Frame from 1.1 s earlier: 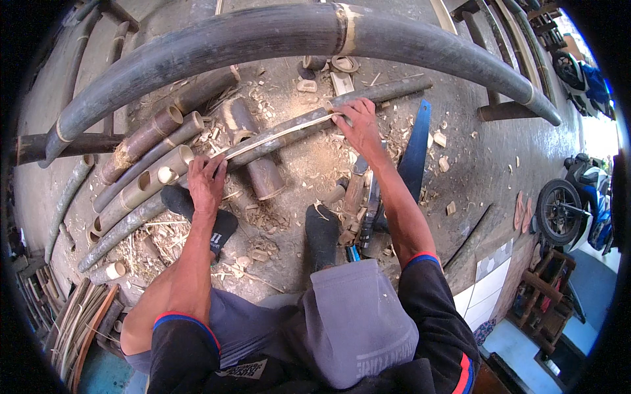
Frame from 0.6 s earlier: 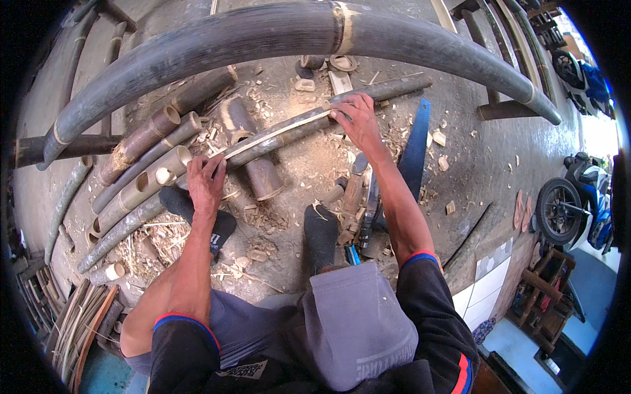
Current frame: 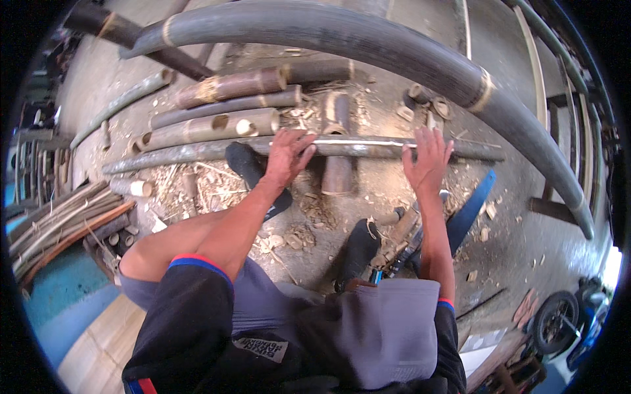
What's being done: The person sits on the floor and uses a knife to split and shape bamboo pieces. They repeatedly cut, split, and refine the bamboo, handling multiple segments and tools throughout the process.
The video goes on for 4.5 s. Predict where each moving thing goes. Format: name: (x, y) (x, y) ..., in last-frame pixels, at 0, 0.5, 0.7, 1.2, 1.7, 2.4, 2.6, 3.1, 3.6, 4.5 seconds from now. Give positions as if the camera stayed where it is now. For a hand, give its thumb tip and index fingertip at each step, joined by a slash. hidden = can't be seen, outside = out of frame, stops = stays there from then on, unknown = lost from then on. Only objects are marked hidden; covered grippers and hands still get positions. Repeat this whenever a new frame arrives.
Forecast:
long gray-green bamboo pole: (271, 147) (246, 150) (237, 150) (247, 150) (257, 145) (270, 144) (265, 152) (270, 152) (292, 151) (346, 145)
thin pale bamboo strip: (380, 143) (353, 149) (344, 150) (351, 148) (345, 174) (404, 232) (404, 232) (404, 232) (404, 232) (430, 279)
short dark bamboo offcut: (463, 152) (463, 152) (463, 152) (463, 152) (463, 152) (467, 151) (481, 170) (469, 271) stops
left hand: (313, 148)/(314, 136) (297, 144)/(298, 131) (276, 146)/(276, 138) (272, 145)/(273, 136) (264, 146)/(261, 135) (265, 150)/(258, 137) (260, 157)/(254, 139) (265, 157)/(258, 139) (291, 153)/(283, 140) (382, 156)/(366, 139)
right hand: (407, 147)/(415, 131) (347, 160)/(342, 138) (350, 159)/(347, 137) (347, 160)/(343, 139) (363, 182)/(364, 173) (447, 136)/(454, 153) (477, 167)/(466, 162) (455, 276)/(462, 283) (381, 218)/(400, 203) (387, 244)/(390, 254)

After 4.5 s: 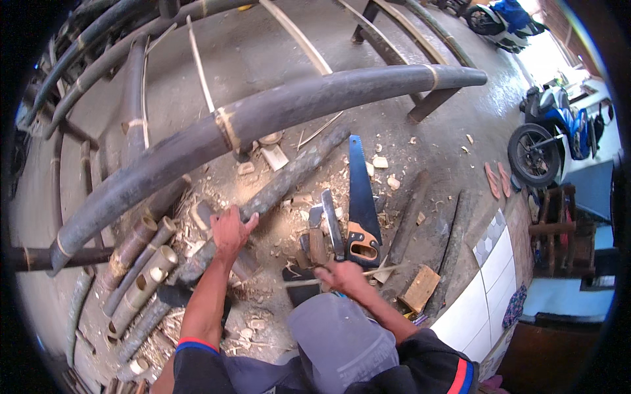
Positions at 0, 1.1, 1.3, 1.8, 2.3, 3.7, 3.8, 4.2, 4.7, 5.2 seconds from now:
long gray-green bamboo pole: (227, 231) (219, 247) (218, 248) (221, 242) (218, 243) stops
thin pale bamboo strip: (341, 278) (349, 304) stops
hand saw with orange and black handle: (362, 205) (379, 213) (331, 220) (290, 243) (282, 241) (263, 221) (286, 242) (264, 224) stops
right hand: (317, 272)/(330, 274) (380, 253)/(393, 232) (362, 275)/(368, 248) (330, 290)/(330, 264) (323, 290)/(322, 262) (297, 267)/(299, 240) (330, 298)/(332, 270) (304, 271)/(303, 244) stops

